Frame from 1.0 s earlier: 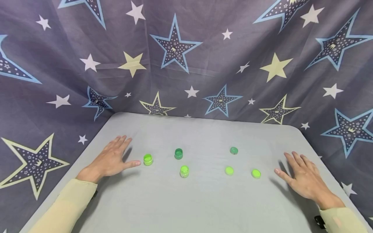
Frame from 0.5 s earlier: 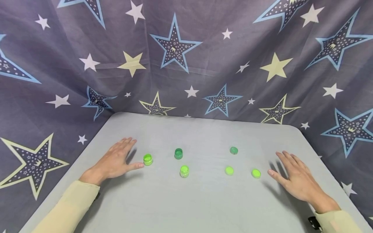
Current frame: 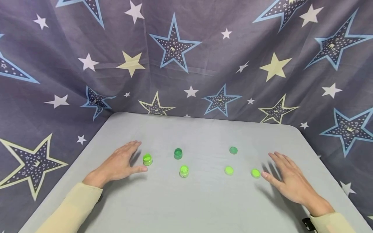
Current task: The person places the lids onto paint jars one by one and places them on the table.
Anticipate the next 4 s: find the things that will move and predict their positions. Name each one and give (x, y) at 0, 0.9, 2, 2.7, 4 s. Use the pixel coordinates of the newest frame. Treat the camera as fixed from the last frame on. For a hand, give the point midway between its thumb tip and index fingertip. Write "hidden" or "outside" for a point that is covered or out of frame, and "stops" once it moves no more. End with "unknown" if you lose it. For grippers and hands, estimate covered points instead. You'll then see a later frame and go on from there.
green paint jar: (147, 160) (147, 160) (148, 160) (150, 159) (160, 165)
left hand: (139, 154) (143, 157) (145, 161) (148, 162) (157, 169)
right hand: (261, 162) (249, 166) (244, 168) (239, 168) (230, 168)

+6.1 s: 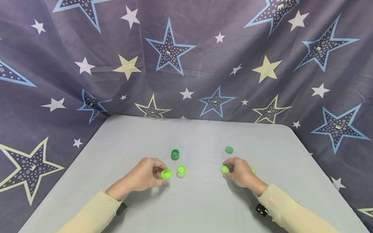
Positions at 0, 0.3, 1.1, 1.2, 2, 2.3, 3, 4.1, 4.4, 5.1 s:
green paint jar: (166, 174) (167, 176) (173, 180) (174, 180) (179, 183) (182, 184) (186, 187) (189, 189) stops
light green lid: (225, 170) (225, 169) (221, 171) (221, 171) (215, 175) (211, 178) (204, 184) (197, 188) stops
left hand: (162, 178) (164, 180) (170, 183) (170, 183) (175, 184) (177, 185) (183, 189) (185, 192) stops
right hand: (219, 169) (218, 170) (215, 171) (214, 171) (208, 175) (204, 178) (198, 184) (190, 189) stops

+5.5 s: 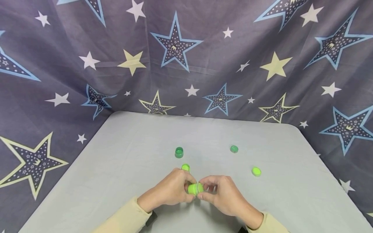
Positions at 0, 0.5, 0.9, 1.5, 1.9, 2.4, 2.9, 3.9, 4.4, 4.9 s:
right hand: (193, 190) (193, 190) (194, 188) (192, 190) (192, 190) (194, 190) (194, 183) (193, 187) (194, 188) (194, 185)

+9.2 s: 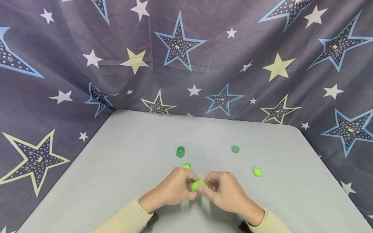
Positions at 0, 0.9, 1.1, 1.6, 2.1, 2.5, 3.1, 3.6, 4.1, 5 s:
green paint jar: (195, 186) (196, 187) (196, 186) (195, 186) (195, 186) (196, 186) (196, 185) (196, 185) (195, 181) (173, 161)
light green lid: (202, 184) (202, 185) (202, 185) (201, 183) (202, 184) (202, 184) (202, 183) (202, 184) (199, 178) (174, 158)
left hand: (195, 190) (195, 190) (195, 190) (195, 190) (195, 189) (195, 189) (195, 189) (196, 188) (194, 181) (171, 161)
right hand: (196, 187) (197, 187) (197, 187) (198, 187) (196, 184) (197, 186) (197, 187) (196, 186) (201, 177) (208, 175)

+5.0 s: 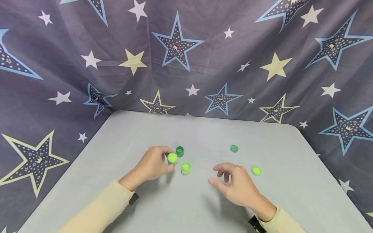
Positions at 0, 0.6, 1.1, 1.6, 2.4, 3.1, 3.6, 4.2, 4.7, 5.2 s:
green paint jar: (172, 161) (162, 153) (159, 155) stops
light green lid: (173, 157) (162, 150) (159, 151) stops
left hand: (170, 161) (159, 153) (155, 154) (155, 153) (172, 164) (180, 169) (182, 170) (181, 171) stops
right hand: (207, 174) (208, 175) (209, 176) (209, 176) (211, 173) (214, 173) (214, 173) (216, 171) (223, 168) (230, 166)

